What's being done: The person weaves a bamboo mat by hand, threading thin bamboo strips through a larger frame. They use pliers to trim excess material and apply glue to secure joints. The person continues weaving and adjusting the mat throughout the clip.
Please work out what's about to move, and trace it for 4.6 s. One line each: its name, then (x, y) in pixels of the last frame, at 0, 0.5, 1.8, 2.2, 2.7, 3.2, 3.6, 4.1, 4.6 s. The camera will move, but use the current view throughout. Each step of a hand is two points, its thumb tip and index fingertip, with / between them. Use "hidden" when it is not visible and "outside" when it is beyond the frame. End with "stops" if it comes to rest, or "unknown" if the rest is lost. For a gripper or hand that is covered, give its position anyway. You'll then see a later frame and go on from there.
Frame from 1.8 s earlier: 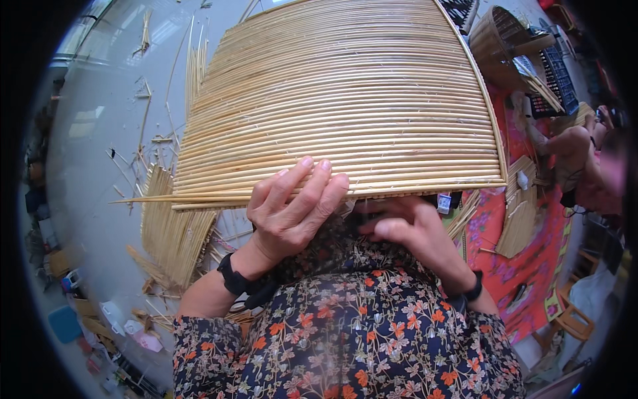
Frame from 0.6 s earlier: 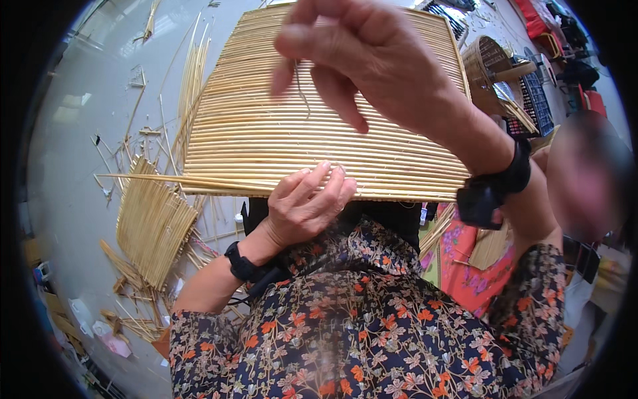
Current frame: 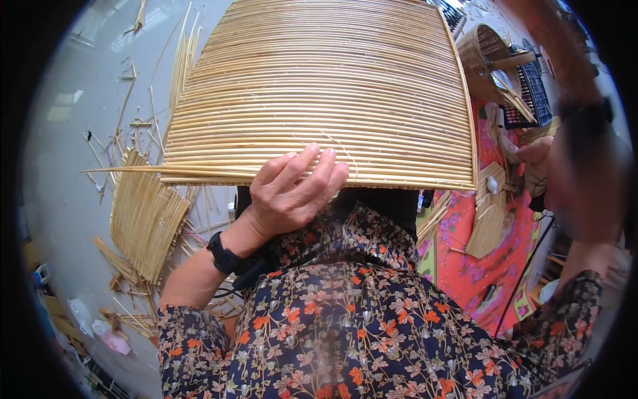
woven bamboo mat: (324, 86) (315, 89) (313, 91) (310, 96) (312, 101) (314, 109) (313, 109) (311, 110) (305, 108)
needle with white thread: (341, 148) (306, 100) (346, 84) (324, 79) (327, 111) (330, 120) (330, 119) (330, 119) (324, 111)
left hand: (333, 178)/(342, 166) (327, 180)/(336, 167) (327, 178)/(334, 169) (324, 182)/(334, 168) (321, 189)/(324, 189) (321, 199)/(328, 191) stops
right hand: outside (361, 168)/(359, 160) (350, 32)/(360, 30) (389, 103)/(373, 93) (386, 176)/(388, 168) (394, 182)/(394, 177) (395, 186)/(384, 179) (386, 196)/(378, 180) (380, 201)/(383, 183)

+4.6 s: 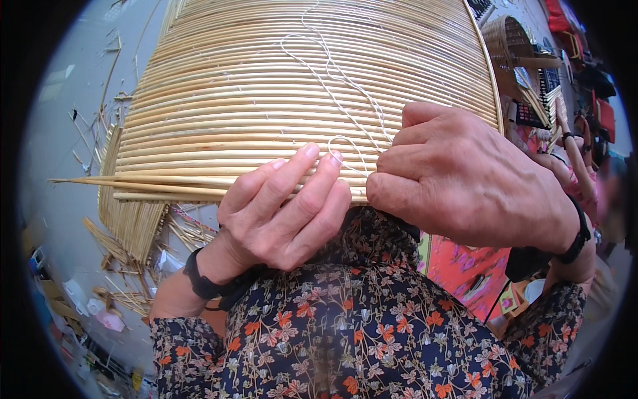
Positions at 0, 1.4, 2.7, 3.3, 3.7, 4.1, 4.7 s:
woven bamboo mat: (317, 82) (318, 61) (378, 68) (387, 63) (386, 63) (388, 63) (383, 64)
needle with white thread: (344, 90) (338, 73) (365, 94) (328, 77) (332, 84) (367, 161) (428, 179)
left hand: (330, 198)/(333, 188) (346, 169)/(334, 157) (344, 153)/(360, 131) (341, 132)/(367, 106) (348, 146)/(369, 125) (345, 145)/(369, 128) (346, 155)/(366, 135)
right hand: (400, 211)/(408, 192) (371, 175)/(367, 164) (353, 154)/(351, 123) (349, 173)/(344, 168) (422, 140)/(418, 132) (436, 191)/(437, 203) (386, 188)/(379, 185)

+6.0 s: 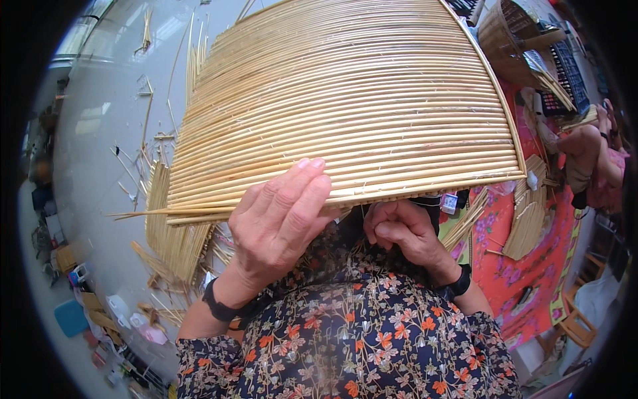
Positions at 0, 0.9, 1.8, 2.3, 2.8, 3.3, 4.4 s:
woven bamboo mat: (347, 100) (340, 104) (337, 108) (330, 108) (323, 107) stops
needle with white thread: (429, 204) (373, 222) (370, 221) (368, 226) (365, 227) stops
left hand: (331, 206)/(329, 178) (312, 215)/(315, 187) (277, 209)/(272, 202) (279, 215)/(275, 202) (285, 216)/(285, 203) (281, 207)/(289, 196) (297, 205)/(296, 206)
right hand: (374, 228)/(369, 230) (392, 191)/(380, 192) (390, 192)/(374, 196) (390, 191)/(368, 202) (386, 193)/(362, 205) (383, 192)/(356, 207) (384, 194)/(356, 209)

